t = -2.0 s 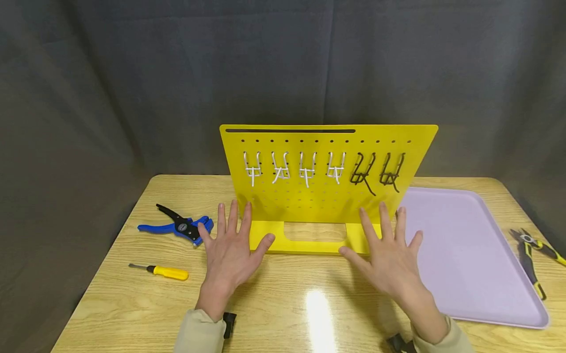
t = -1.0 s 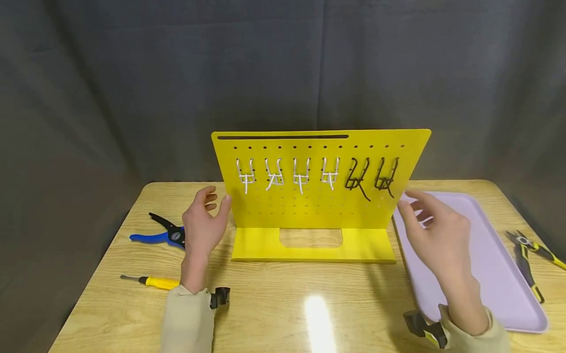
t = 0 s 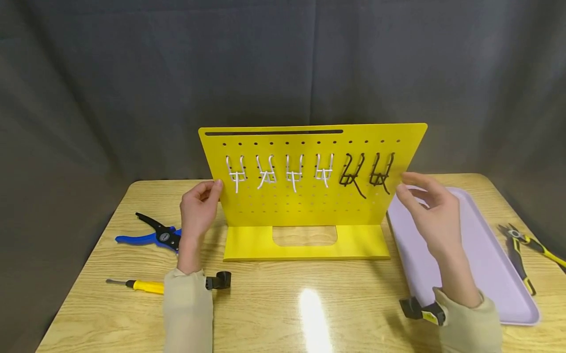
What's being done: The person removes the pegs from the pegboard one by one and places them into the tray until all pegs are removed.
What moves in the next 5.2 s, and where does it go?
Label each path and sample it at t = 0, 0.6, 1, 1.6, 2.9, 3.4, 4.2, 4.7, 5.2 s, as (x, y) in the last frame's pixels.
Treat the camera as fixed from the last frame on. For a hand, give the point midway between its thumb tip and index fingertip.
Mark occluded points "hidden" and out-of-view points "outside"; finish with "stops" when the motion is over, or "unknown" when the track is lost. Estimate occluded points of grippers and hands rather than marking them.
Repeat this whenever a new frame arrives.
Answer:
black wire peg hook: (380, 174) (380, 173) (380, 173) (383, 173) (419, 201) (416, 206) (405, 209) stops
right hand: (394, 182) (378, 189) (378, 188) (383, 188) (422, 206) (415, 205) (403, 193) stops

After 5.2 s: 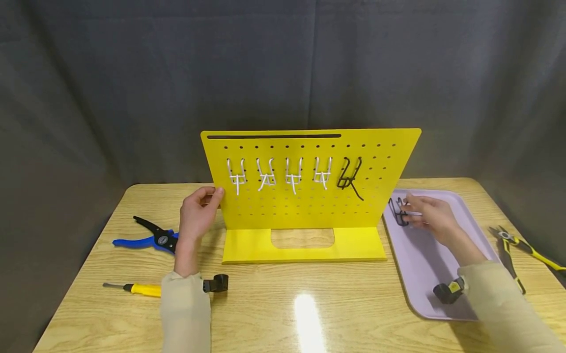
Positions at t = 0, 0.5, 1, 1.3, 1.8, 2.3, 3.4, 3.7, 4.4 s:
black wire peg hook: (348, 177) (348, 177) (348, 177) (348, 177) (348, 177) (348, 178) (349, 178) (349, 180) (360, 185)
right hand: (400, 196) (410, 191) (407, 183) (395, 189) (370, 197) (356, 195) (354, 195) (354, 198) (365, 200)

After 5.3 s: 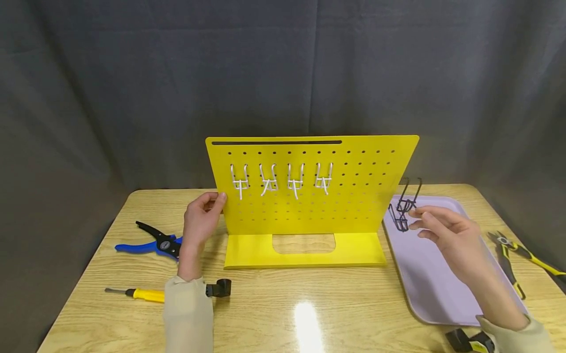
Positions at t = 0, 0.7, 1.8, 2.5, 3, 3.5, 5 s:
black wire peg hook: (408, 199) (441, 189) (430, 215) (420, 218) stops
right hand: (411, 212) (443, 197) (433, 204) (421, 202) (422, 201) (432, 193) (329, 195)

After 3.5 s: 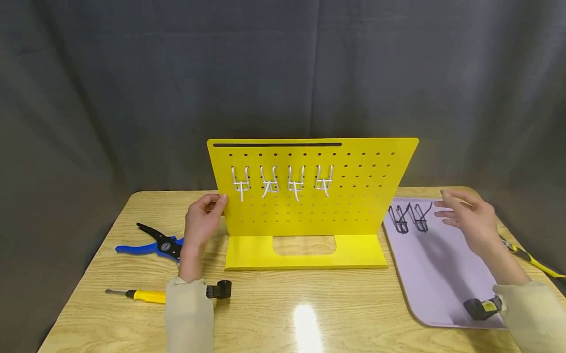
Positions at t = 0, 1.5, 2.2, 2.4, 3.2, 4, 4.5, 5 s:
white wire peg hook: (324, 180) (324, 180) (324, 181) (324, 181) (324, 181) (325, 181) (340, 185) (369, 200)
right hand: (432, 195) (329, 197) (321, 193) (321, 193) (323, 192) (325, 197) (341, 198) (368, 213)

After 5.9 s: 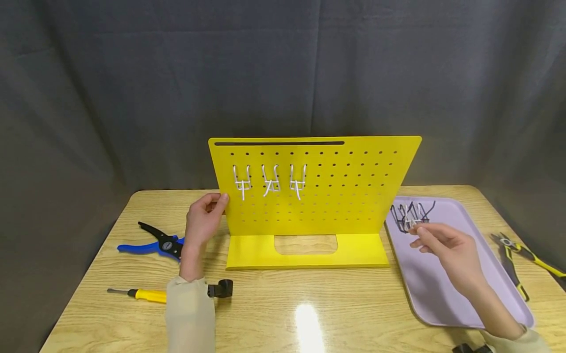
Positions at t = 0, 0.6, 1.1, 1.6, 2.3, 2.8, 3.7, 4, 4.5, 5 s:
white wire peg hook: (412, 221) (415, 243) (413, 249) stops
right hand: (408, 227) (415, 236) (413, 237) (412, 234) (415, 232) (404, 218) (324, 216) (315, 209) (299, 197) (296, 196)

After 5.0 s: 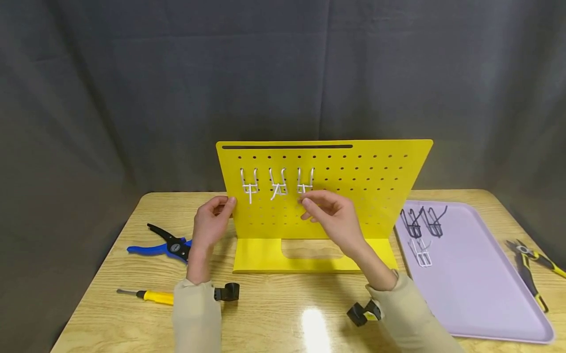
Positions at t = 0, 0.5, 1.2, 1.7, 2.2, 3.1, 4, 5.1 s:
white wire peg hook: (305, 185) (305, 185) (318, 191) (344, 202) (380, 216) (453, 230) (449, 247) (437, 248)
right hand: (303, 199) (301, 200) (316, 207) (340, 217) (374, 228) (442, 234) (449, 238) (437, 234)

